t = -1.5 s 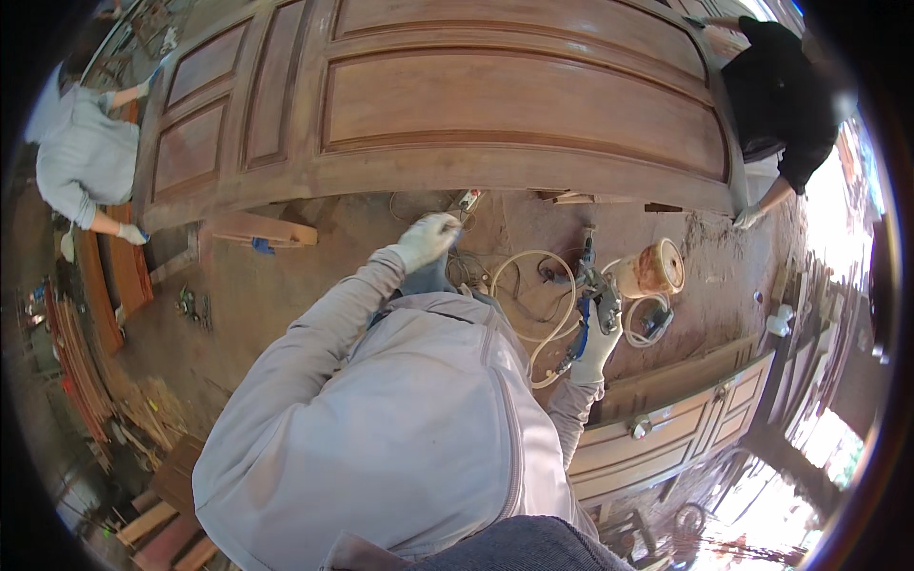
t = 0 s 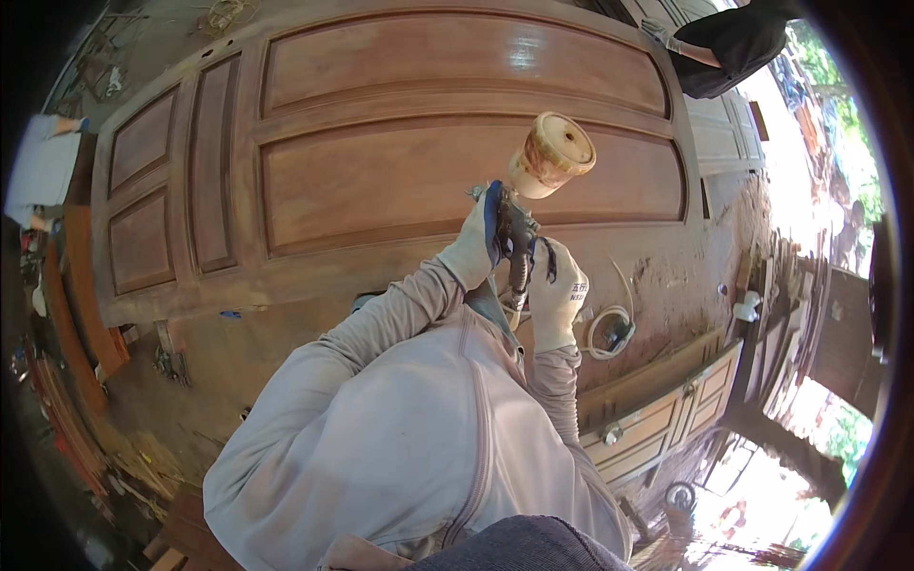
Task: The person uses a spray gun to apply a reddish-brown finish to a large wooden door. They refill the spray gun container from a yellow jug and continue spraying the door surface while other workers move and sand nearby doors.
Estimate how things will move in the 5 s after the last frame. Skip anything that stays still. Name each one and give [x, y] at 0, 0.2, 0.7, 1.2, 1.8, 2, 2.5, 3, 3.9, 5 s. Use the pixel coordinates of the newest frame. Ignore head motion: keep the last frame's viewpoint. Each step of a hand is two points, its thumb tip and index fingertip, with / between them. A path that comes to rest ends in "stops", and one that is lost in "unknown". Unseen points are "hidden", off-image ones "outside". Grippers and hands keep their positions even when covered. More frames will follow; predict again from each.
spray gun with paint cup: [526, 200] [552, 179] [514, 161] [439, 117] [387, 44] [382, 40] [364, 29] [346, 21] [404, 31] [499, 85]
white air hose: [516, 328] [568, 300] [537, 278] [459, 249] [412, 208] [407, 204] [391, 180] [381, 169] [408, 182] hidden
left hand: [495, 181]/[513, 198] [519, 167]/[535, 182] [480, 157]/[498, 169] [411, 119]/[432, 123] [401, 121]/[417, 118] [400, 122]/[419, 123] [386, 113]/[403, 106] [365, 95]/[381, 91] [294, 99]/[275, 83] [272, 107]/[271, 85]
right hand: [539, 244]/[543, 240] [570, 225]/[577, 213] [531, 187]/[535, 180] [424, 153]/[428, 131] [370, 55]/[370, 56] [364, 53]/[365, 54] [341, 45]/[344, 44] [327, 36]/[332, 36] [390, 50]/[391, 48] [481, 105]/[483, 103]

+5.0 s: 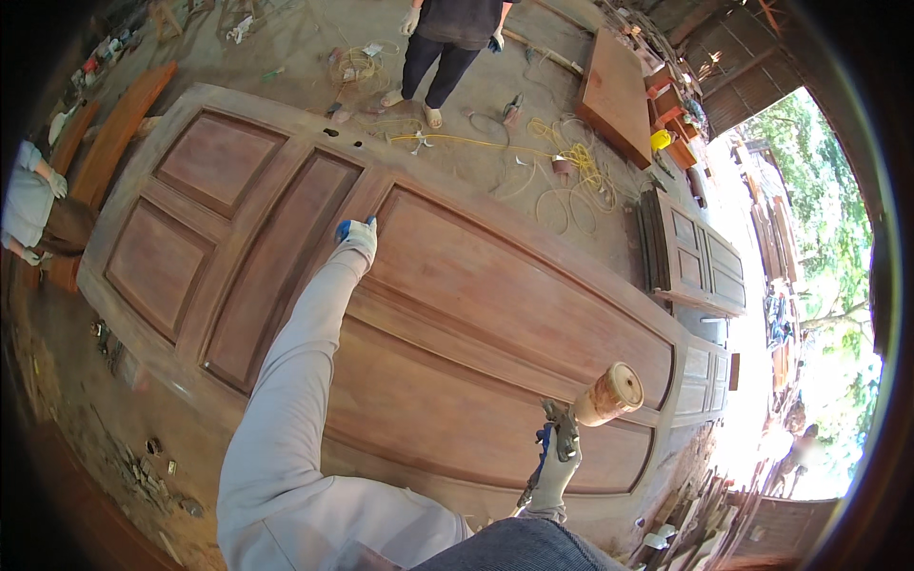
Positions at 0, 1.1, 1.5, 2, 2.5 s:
spray gun with paint cup: [574, 417] [571, 461] [631, 477] [699, 437] [700, 372]
white air hose: hidden [493, 529] [531, 536] [604, 494] [611, 420]
left hand: [357, 242]/[368, 217] [368, 238]/[373, 222] [366, 248]/[358, 223] [527, 319]/[513, 297] [533, 313]/[517, 296]
right hand: [553, 427]/[553, 422] [547, 468]/[557, 456] [615, 478]/[622, 467] [693, 426]/[695, 426] [697, 362]/[698, 364]

